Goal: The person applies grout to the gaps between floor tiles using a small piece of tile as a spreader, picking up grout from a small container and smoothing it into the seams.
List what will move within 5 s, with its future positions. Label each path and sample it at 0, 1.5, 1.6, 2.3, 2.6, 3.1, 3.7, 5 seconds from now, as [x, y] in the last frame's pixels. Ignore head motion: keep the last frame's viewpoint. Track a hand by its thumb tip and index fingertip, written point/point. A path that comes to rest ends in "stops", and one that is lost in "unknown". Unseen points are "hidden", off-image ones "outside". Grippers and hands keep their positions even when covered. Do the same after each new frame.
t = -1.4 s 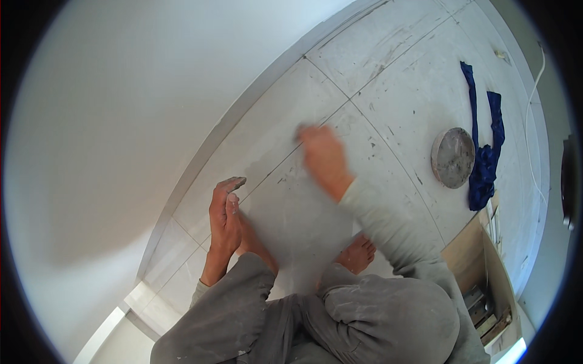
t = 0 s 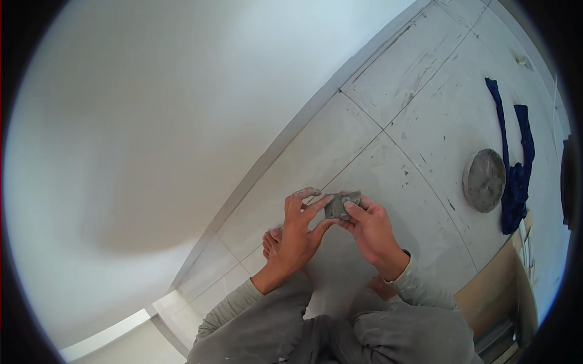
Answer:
small gray tile spreader: [342, 206] [412, 200] [412, 202] [411, 207] [410, 207] [411, 209] [410, 209] [402, 207]
left hand: [332, 222]/[329, 198] [303, 148]/[306, 116] [303, 150]/[304, 121] [315, 147]/[314, 120] [326, 126]/[328, 95] [280, 172]/[290, 138] [318, 125]/[328, 94] [312, 113]/[329, 84]
right hand: [348, 203]/[339, 197] [421, 201]/[415, 190] [421, 203]/[414, 192] [418, 206]/[415, 195] [417, 206]/[414, 195] [418, 209]/[415, 197] [417, 209]/[414, 197] [412, 205]/[407, 195]

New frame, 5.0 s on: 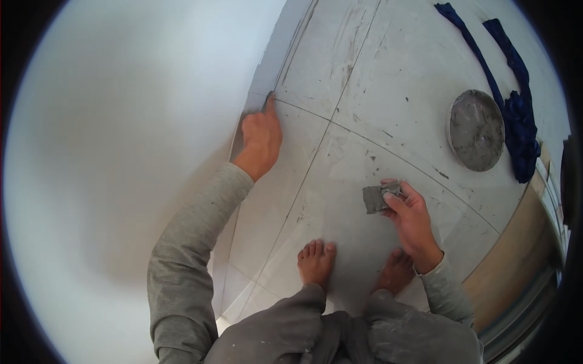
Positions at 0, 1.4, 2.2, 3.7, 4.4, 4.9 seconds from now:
small gray tile spreader: [379, 197] [290, 117] [262, 112] [258, 116] [256, 118] [264, 100]
left hand: [263, 128]/[268, 94] [269, 134]/[281, 116] [261, 210]/[263, 192] [260, 219]/[262, 203] [259, 223]/[261, 206] [263, 218]/[265, 201]
right hand: [388, 193]/[382, 182] [299, 114]/[291, 109] [267, 123]/[263, 105] [265, 130]/[255, 110] [266, 131]/[254, 110] [275, 119]/[269, 98]

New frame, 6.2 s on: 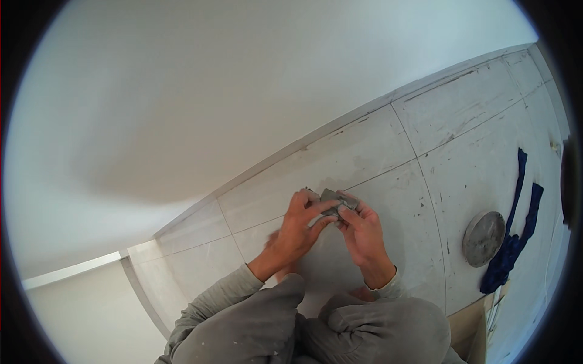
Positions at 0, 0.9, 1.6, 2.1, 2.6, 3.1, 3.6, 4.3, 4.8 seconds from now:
small gray tile spreader: [336, 202] [460, 266] [448, 286] [439, 299] [425, 308] [418, 282] [460, 273] [459, 269] [376, 294]
round grout container: [484, 238] [484, 238] [484, 238] [484, 238] [484, 238] [484, 238] [482, 233] [479, 229] [377, 272]
left hand: [333, 221]/[333, 198] [323, 239]/[330, 223] [284, 201]/[277, 175] [241, 227]/[234, 204] [305, 157]/[326, 127] [292, 174]/[311, 145] [268, 181]/[284, 148] [344, 213]/[360, 197] [346, 281]/[373, 267]
right hand: [342, 207]/[338, 192] [468, 267]/[469, 252] unknown

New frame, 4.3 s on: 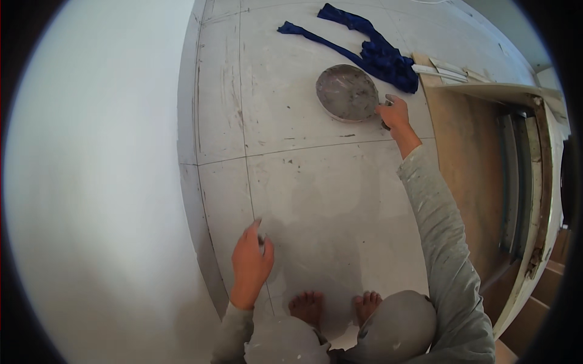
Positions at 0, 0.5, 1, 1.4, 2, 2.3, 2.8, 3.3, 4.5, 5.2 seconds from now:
small gray tile spreader: [386, 120] [378, 222] [386, 261] [384, 252] [345, 287] [343, 296] [339, 298] [312, 265] [281, 268] [278, 284]
round grout container: [347, 93] [344, 222] [339, 243] [340, 241] stops
left hand: [270, 242]/[262, 224] [351, 250]/[342, 223] [341, 271]/[340, 264] [338, 269]/[339, 263] [345, 307]/[340, 290] [340, 320]/[338, 299] [334, 328]/[330, 307] [321, 322]/[320, 312] [322, 325]/[318, 320] [322, 323]/[317, 320]
right hand: [379, 112]/[389, 99] [372, 228]/[384, 201] [382, 251]/[383, 234] [389, 243]/[378, 223] [351, 280]/[344, 269] [348, 293]/[338, 286] [343, 296]/[335, 289] [313, 269]/[307, 258] [282, 258]/[271, 263] [287, 278]/[274, 282]

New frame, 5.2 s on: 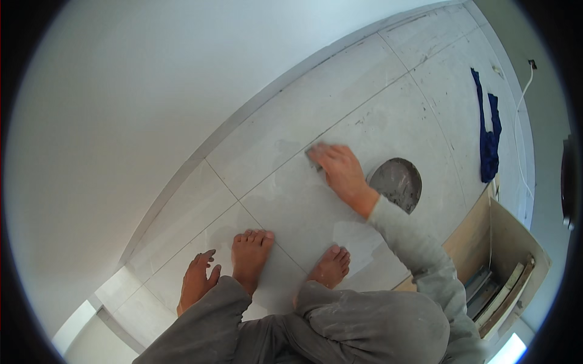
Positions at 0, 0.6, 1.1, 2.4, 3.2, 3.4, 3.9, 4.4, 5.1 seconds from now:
small gray tile spreader: [314, 156] [302, 153] [288, 181] [248, 216] [239, 211] [258, 187] [245, 212] [247, 196] [260, 189]
left hand: [271, 240]/[270, 233] [242, 254]/[239, 238] [225, 264]/[219, 245] [205, 263]/[199, 249] [210, 250]/[205, 234] [212, 250]/[207, 234] [211, 252]/[206, 236] [212, 254]/[207, 237] [216, 252]/[211, 236]
right hand: [329, 160]/[316, 149] [308, 165]/[301, 150] [299, 186]/[291, 174] [257, 213]/[245, 204] [250, 216]/[243, 210] [271, 193]/[262, 184] [258, 213]/[246, 203] [258, 213]/[245, 205] [272, 204]/[261, 193]

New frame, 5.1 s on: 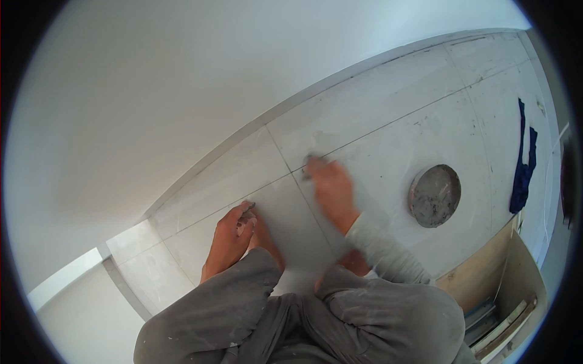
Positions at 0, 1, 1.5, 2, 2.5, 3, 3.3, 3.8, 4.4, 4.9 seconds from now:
small gray tile spreader: [311, 167] [328, 151] [309, 196] [320, 157] [332, 149] [309, 186] [305, 193] [311, 194] [357, 189] [361, 192]
left hand: [254, 221]/[252, 204] [261, 220]/[259, 205] [253, 219]/[253, 203] [258, 219]/[255, 204] [255, 220]/[255, 203] [291, 208]/[288, 178] [299, 213]/[296, 188] [302, 211]/[301, 194] [308, 169]/[315, 155] [287, 184]/[305, 165]
right hand: [320, 184]/[311, 171] [334, 170]/[322, 157] [319, 194]/[307, 181] [325, 176]/[315, 163] [336, 167]/[329, 150] [322, 181]/[312, 183] [318, 189]/[307, 190] [322, 192]/[314, 191] [367, 190]/[360, 187] [371, 194]/[364, 190]

